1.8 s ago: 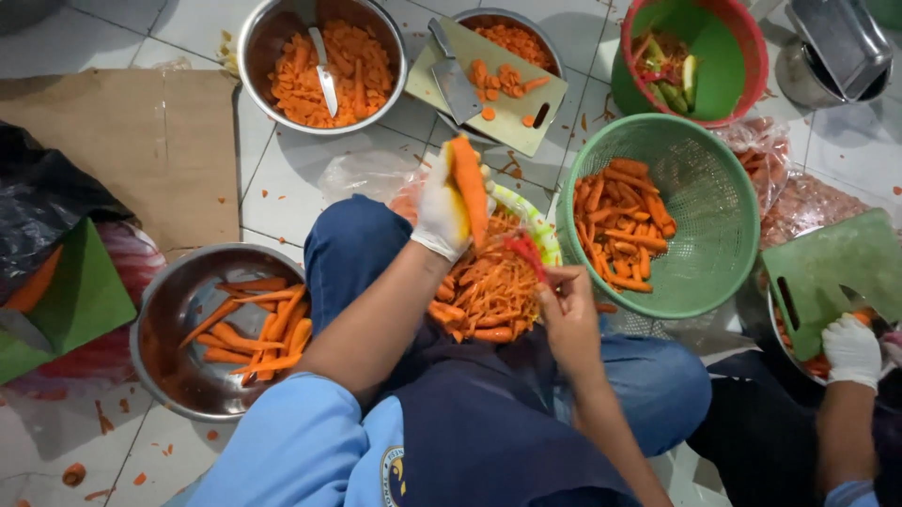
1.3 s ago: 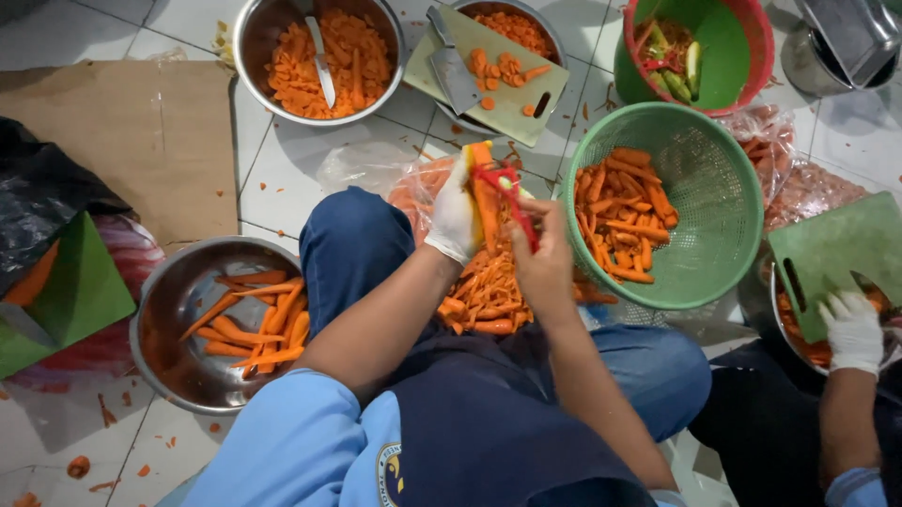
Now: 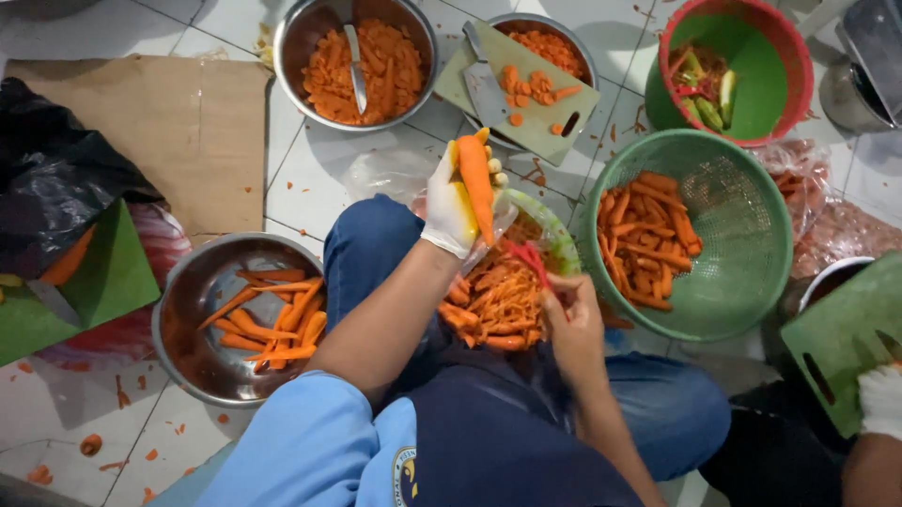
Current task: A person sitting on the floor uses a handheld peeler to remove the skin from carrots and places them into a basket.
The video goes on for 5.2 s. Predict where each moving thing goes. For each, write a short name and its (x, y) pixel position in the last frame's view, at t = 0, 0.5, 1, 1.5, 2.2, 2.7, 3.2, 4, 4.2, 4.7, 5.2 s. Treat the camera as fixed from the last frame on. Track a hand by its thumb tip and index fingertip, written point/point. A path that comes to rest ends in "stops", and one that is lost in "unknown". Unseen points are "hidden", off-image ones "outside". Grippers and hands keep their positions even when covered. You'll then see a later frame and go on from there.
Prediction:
red handheld peeler: (531, 263) (508, 251) (521, 223) (542, 248) (545, 243) (528, 282) (518, 242) (550, 221) (514, 211) (548, 246) (532, 295)
thick tapered carrot: (476, 184) (471, 179) (486, 183) (478, 186) (484, 189) (470, 184) (493, 192) (487, 198) (487, 201) (490, 203) (488, 214)
left hand: (448, 139)/(482, 134) (446, 137)/(482, 140) (463, 144)/(497, 143) (454, 142)/(504, 137) (468, 136)/(510, 137) (451, 138)/(483, 127) (483, 154)/(503, 144) (476, 148)/(515, 148) (479, 151)/(514, 145) (483, 163)/(513, 152) (481, 180)/(504, 172)
right hand: (546, 294)/(550, 283) (511, 281)/(518, 269) (521, 249)/(532, 231) (556, 267)/(558, 257) (558, 269)/(562, 255) (551, 301)/(549, 287) (521, 274)/(524, 260) (544, 253)/(558, 233) (512, 243)/(520, 224) (557, 274)/(562, 254) (539, 318)/(544, 302)

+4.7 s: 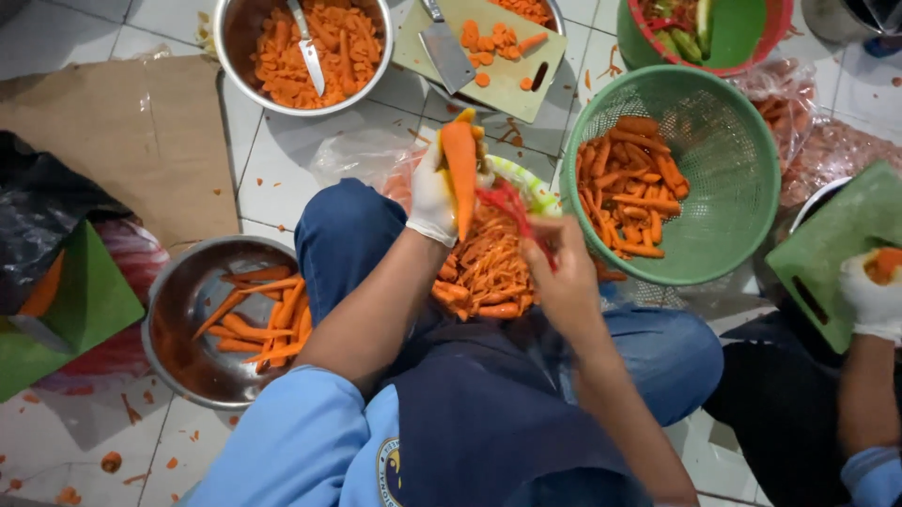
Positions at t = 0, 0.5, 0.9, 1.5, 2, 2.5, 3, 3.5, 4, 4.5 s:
red handheld peeler: (513, 211) (507, 263) (508, 300) (528, 285) (550, 266) (531, 209) (531, 220) (513, 268) (503, 245) (511, 238)
thick tapered carrot: (461, 172) (463, 182) (589, 185) (614, 199) stops
long slender carrot: hidden hidden hidden hidden hidden (506, 205) (479, 173) (460, 171) (458, 173) (471, 172)
left hand: (439, 131)/(469, 114) (444, 148)/(467, 137) (571, 146)/(565, 145) (481, 191)/(466, 179) (506, 208)/(497, 199) (504, 157)/(514, 166) (461, 119)/(494, 119) (437, 125)/(469, 118) (437, 134)/(458, 127) (439, 123)/(463, 119)
right hand: (525, 240)/(529, 217) (517, 286)/(520, 268) (512, 315)/(519, 304) (537, 302)/(539, 290) (560, 286)/(563, 277) (533, 235)/(544, 214) (545, 251)/(550, 236) (524, 289)/(526, 274) (510, 272)/(515, 258) (521, 268)/(523, 248)

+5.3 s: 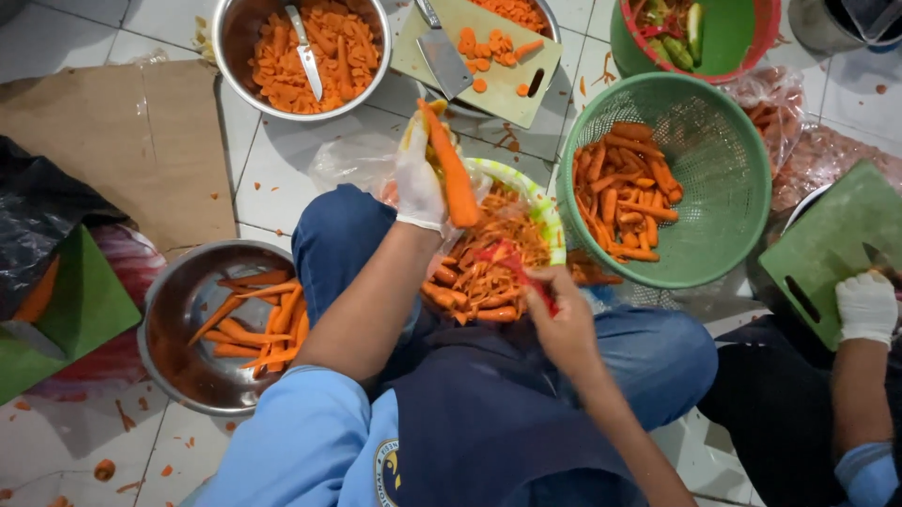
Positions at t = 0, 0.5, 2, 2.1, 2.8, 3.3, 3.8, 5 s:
red handheld peeler: (513, 266) (501, 242) (524, 247) (528, 230) (501, 191) (527, 250) (515, 245) (523, 205)
long slender carrot: (451, 168) (447, 169) (458, 173) (475, 179) (483, 184) (457, 173) (456, 166) (466, 166)
left hand: (417, 118)/(437, 108) (418, 120)/(437, 109) (430, 118)/(458, 107) (452, 122)/(478, 109) (476, 140)/(480, 138) (442, 129)/(452, 129) (444, 126)/(447, 129) (447, 122)/(465, 120)
right hand: (523, 290)/(524, 276) (501, 269)/(507, 255) (526, 271)/(544, 245) (512, 252)/(526, 238) (508, 225)/(516, 210) (537, 273)/(545, 262) (533, 266)/(534, 255) (535, 233)/(536, 223)

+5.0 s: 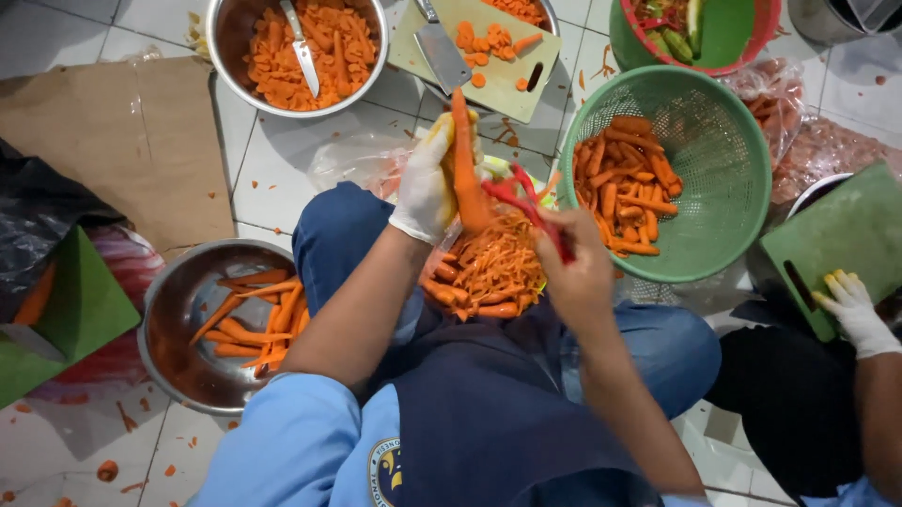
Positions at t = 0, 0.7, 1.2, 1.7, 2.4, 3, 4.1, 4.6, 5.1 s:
red handheld peeler: (526, 204) (489, 192) (510, 230) (497, 196) (486, 208) (488, 232) (511, 209) (500, 216) (496, 263)
long slender carrot: (467, 165) (465, 167) (458, 164) (466, 174) (460, 167) (443, 164) (458, 163) (447, 155) (426, 159)
left hand: (448, 120)/(465, 118) (444, 129)/(466, 122) (432, 123)/(460, 121) (444, 123)/(461, 130) (435, 118)/(457, 123) (413, 118)/(438, 119) (444, 132)/(458, 131) (432, 115)/(435, 123) (397, 132)/(412, 127)
right hand: (538, 232)/(538, 221) (492, 223)/(497, 208) (524, 265)/(526, 243) (501, 235)/(509, 212) (493, 238)/(501, 225) (493, 261)/(500, 243) (524, 236)/(518, 210) (510, 246)/(508, 227) (507, 282)/(503, 266)

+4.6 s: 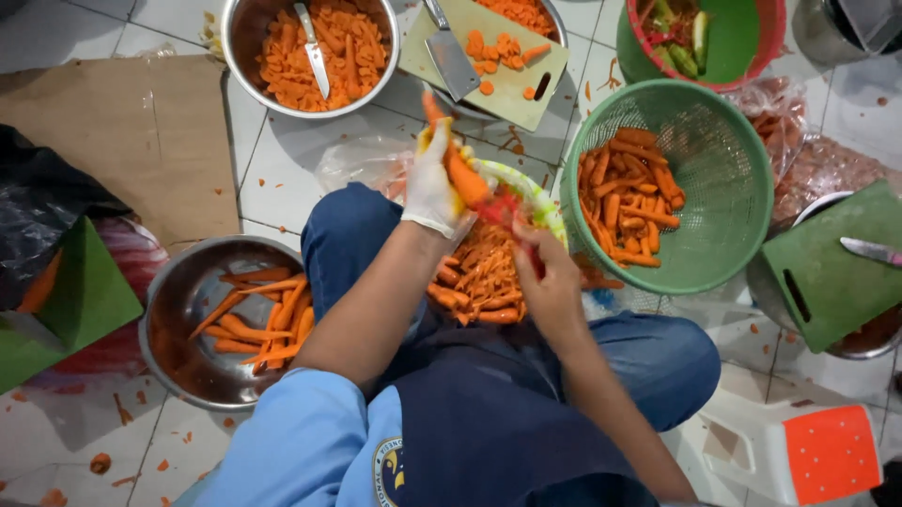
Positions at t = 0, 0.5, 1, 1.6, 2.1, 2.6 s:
red handheld peeler: (507, 220) (500, 267) (597, 234) (575, 232) (550, 238) (540, 241)
long slender carrot: (457, 158) (435, 162) (507, 225) (479, 242) (462, 252) (454, 253)
left hand: (444, 118)/(446, 127) (408, 135)/(422, 130) (507, 231)/(512, 215) (468, 261)/(472, 242) (445, 269)/(450, 246) (435, 272)/(431, 245)
right hand: (516, 249)/(514, 230) (511, 286)/(507, 270) (599, 251)/(609, 227) (576, 238)/(587, 231) (555, 240)/(567, 238) (544, 241)/(555, 241)

